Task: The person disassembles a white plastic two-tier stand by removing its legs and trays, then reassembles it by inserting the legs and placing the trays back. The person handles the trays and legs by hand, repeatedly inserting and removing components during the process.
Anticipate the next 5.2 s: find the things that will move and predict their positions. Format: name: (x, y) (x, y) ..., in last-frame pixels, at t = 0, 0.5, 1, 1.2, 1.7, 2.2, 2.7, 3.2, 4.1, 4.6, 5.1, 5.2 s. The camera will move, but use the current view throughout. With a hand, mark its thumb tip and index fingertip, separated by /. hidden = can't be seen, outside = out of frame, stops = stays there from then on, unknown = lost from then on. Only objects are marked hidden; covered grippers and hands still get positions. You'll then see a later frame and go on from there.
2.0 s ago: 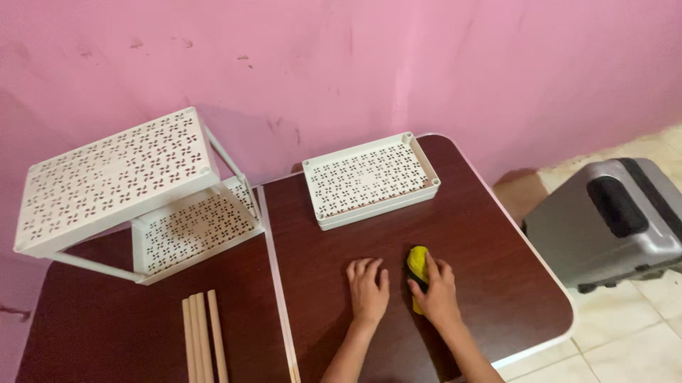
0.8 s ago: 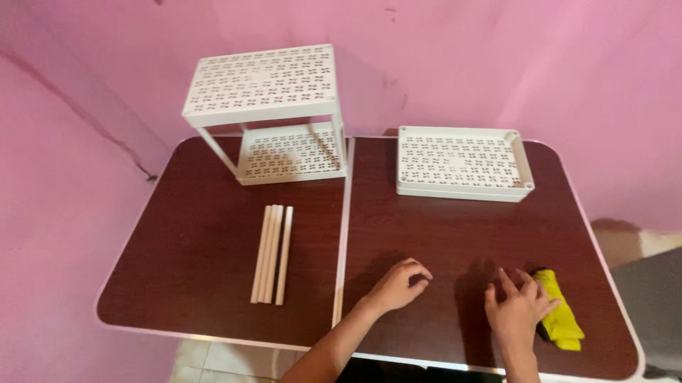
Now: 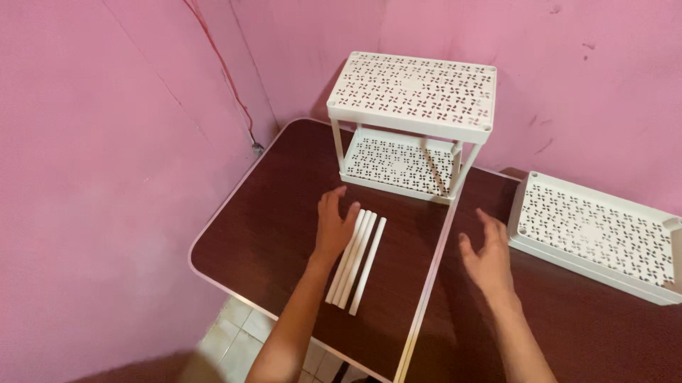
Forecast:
white two-tier plastic stand: (407, 128) (411, 128) (407, 118) (429, 111) (496, 200) (606, 294) (559, 276) (605, 314) (593, 307) (592, 298) (597, 296) (599, 300)
white plastic rod: (338, 146) (340, 151) (335, 144) (342, 140) (389, 215) (470, 237) (567, 263) (616, 345) (614, 351) (603, 343) (607, 336) (605, 336)
white plastic rod: hidden hidden hidden hidden hidden (521, 216) (581, 188) outside (672, 247) (681, 241) (678, 237) (674, 236)
left hand: (356, 206)/(345, 188) (328, 111)/(320, 106) (326, 102)/(337, 106) (327, 102)/(337, 92) (388, 180)/(392, 159) (518, 304)/(513, 250) (529, 294)/(543, 291) (559, 323)/(609, 339) (515, 322)/(536, 293) (528, 323)/(536, 288) stops
right hand: (464, 237)/(482, 211) (492, 134)/(498, 131) (482, 124)/(473, 122) (526, 142)/(511, 138) (649, 254)/(623, 233) outside outside outside (535, 340)/(534, 321) (537, 338)/(542, 311) stops

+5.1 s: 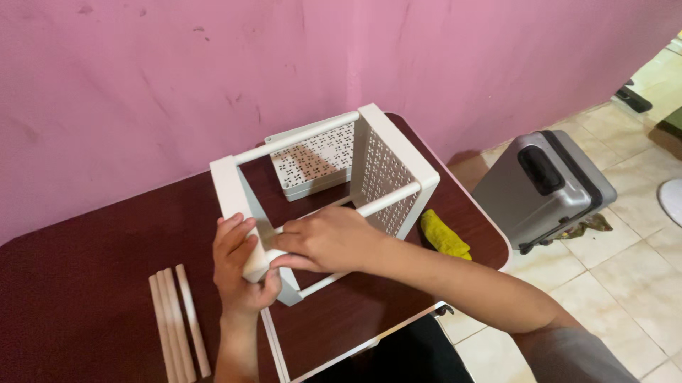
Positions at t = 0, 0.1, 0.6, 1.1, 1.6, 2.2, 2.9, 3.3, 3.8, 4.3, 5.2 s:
white two-tier plastic stand: (322, 200) (326, 200) (335, 196) (328, 191) (324, 195) (311, 196) (308, 201) (308, 196) (310, 199) (308, 197) (314, 197)
white plastic rod: (354, 216) (349, 219) (346, 223) (343, 216) (343, 215) (332, 219) (316, 230) (318, 222) (315, 222) (314, 222) (315, 227)
white plastic rod: (296, 137) (296, 136) (305, 132) (293, 131) (290, 132) (281, 134) (290, 135) (294, 127) (294, 126) stops
left hand: (275, 260)/(254, 238) (275, 262)/(252, 238) (275, 266)/(254, 241) (274, 261)/(253, 239) (271, 265)/(257, 232) (400, 187)/(389, 181) (398, 210)/(386, 207) (401, 207)/(392, 211) (389, 210)/(378, 203) (393, 209)/(383, 211) (397, 206)/(377, 222)
right hand: (276, 269)/(280, 244) (278, 268)/(276, 245) (277, 268)/(278, 248) (280, 269)/(290, 244) (284, 265)/(278, 236) (411, 194)/(410, 152) (395, 212)/(403, 178) (393, 212)/(406, 181) (392, 216)/(401, 182) stops

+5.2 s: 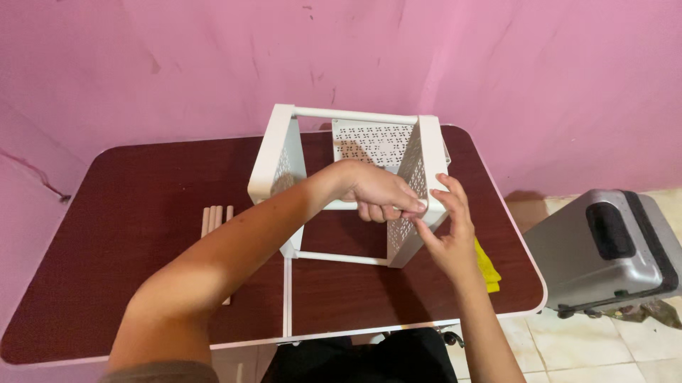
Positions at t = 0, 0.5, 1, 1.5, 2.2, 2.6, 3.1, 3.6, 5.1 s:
white two-tier plastic stand: (350, 185) (360, 186) (375, 177) (368, 185) (368, 185) (368, 185) (368, 185) (368, 185) (356, 204)
white plastic rod: (341, 204) (331, 204) (258, 237) (210, 275) (220, 251) (212, 246) (215, 248) (208, 227) (208, 227)
white plastic rod: (356, 115) (360, 115) (362, 107) (360, 108) (360, 108) (360, 108) (360, 108) (360, 108) (356, 134)
bunch of four white rods: (216, 226) (216, 226) (216, 226) (216, 226) (216, 226) (207, 248) (206, 249) (196, 237) (196, 237)
left hand: (423, 209)/(399, 217) (394, 202)/(391, 196) (259, 253)/(283, 229) (192, 238)/(198, 223) (189, 264)/(182, 251) (195, 268)/(191, 255) (195, 266)/(191, 253) (186, 260)/(182, 251) (274, 135)/(263, 113)
right hand: (414, 219)/(434, 191) (416, 220)/(438, 190) (415, 216)/(441, 176) (256, 298)/(250, 271) (217, 272)/(236, 245) (209, 267)/(220, 253) (214, 268)/(228, 246) (234, 287)/(233, 276) (281, 129)/(287, 134)

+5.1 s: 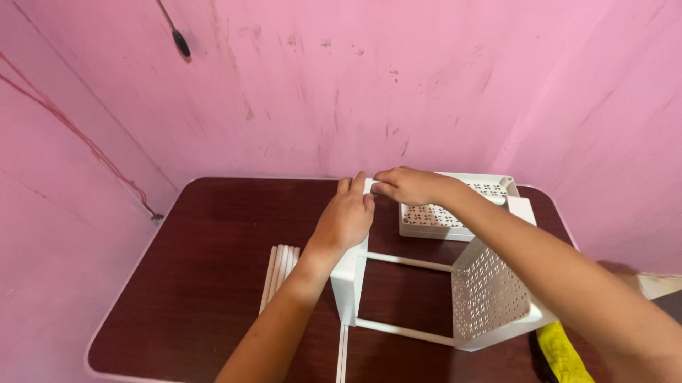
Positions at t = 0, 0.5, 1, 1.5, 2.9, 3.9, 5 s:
white two-tier plastic stand: (432, 266) (431, 262) (432, 264) (435, 267) (436, 267) (435, 279) (434, 281)
white plastic rod: (440, 194) (441, 196) (443, 196) (445, 196) (460, 192) (442, 204) (435, 210)
left hand: (369, 195)/(360, 172) (368, 197)/(358, 173) (370, 197)/(357, 173) (372, 198)/(360, 175) (377, 197)/(366, 174) (523, 226)/(522, 216) (521, 231)/(513, 226)
right hand: (374, 188)/(377, 192) (376, 193)/(386, 189) (375, 194)/(376, 188) (379, 189)/(381, 194) (408, 195)/(402, 177) (533, 251)/(553, 216) (532, 250)/(548, 216)

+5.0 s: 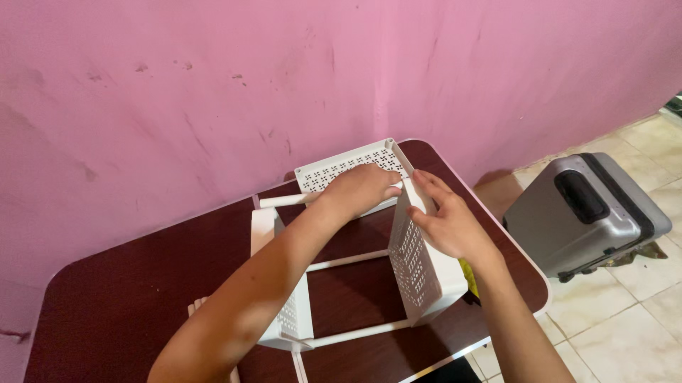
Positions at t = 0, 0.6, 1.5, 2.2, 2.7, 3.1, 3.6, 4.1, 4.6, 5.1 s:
white two-tier plastic stand: (354, 264) (356, 265) (356, 264) (355, 266) (359, 271) (357, 246) stops
white plastic rod: (192, 337) (192, 337) (192, 337) (192, 337) (192, 337) (192, 337) (192, 337) (192, 337) (196, 352) (213, 341)
white plastic rod: (330, 195) (334, 194) (332, 195) (336, 198) (299, 161) (166, 219) (191, 358) (198, 347) (195, 346) (190, 349)
bunch of four white rods: (202, 328) (202, 328) (202, 328) (202, 328) (202, 328) (202, 328) (202, 328) (202, 328) (202, 343) (201, 345)
left hand: (398, 194)/(393, 190) (387, 194)/(387, 186) (389, 197)/(394, 192) (374, 203)/(373, 196) (343, 155)/(347, 141) (156, 230)/(166, 235) (171, 337)/(162, 325) (172, 338)/(159, 331) (185, 372)/(174, 358) (204, 375)/(188, 359)
right hand: (411, 210)/(414, 172) (411, 210)/(415, 172) (411, 210)/(416, 172) (409, 214)/(412, 175) (406, 212)/(408, 176) (407, 184)/(422, 144) outside (233, 378)/(233, 339) outside/(210, 355) outside/(209, 357)

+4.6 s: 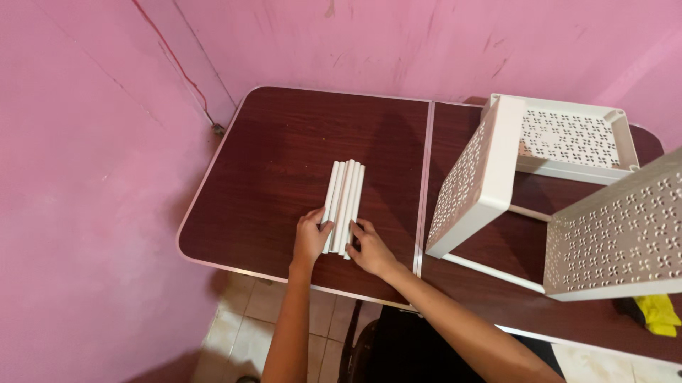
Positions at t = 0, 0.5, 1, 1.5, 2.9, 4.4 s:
white two-tier plastic stand: (554, 207) (554, 207) (554, 207) (554, 207) (576, 213) (560, 184)
left hand: (330, 221)/(325, 206) (343, 232)/(335, 213) (341, 231)/(331, 211) (422, 255)/(414, 225) (462, 258)/(461, 231) (524, 141)/(507, 101)
right hand: (347, 248)/(352, 221) (348, 249)/(353, 222) (352, 253)/(353, 222) (482, 305)/(475, 295) outside outside

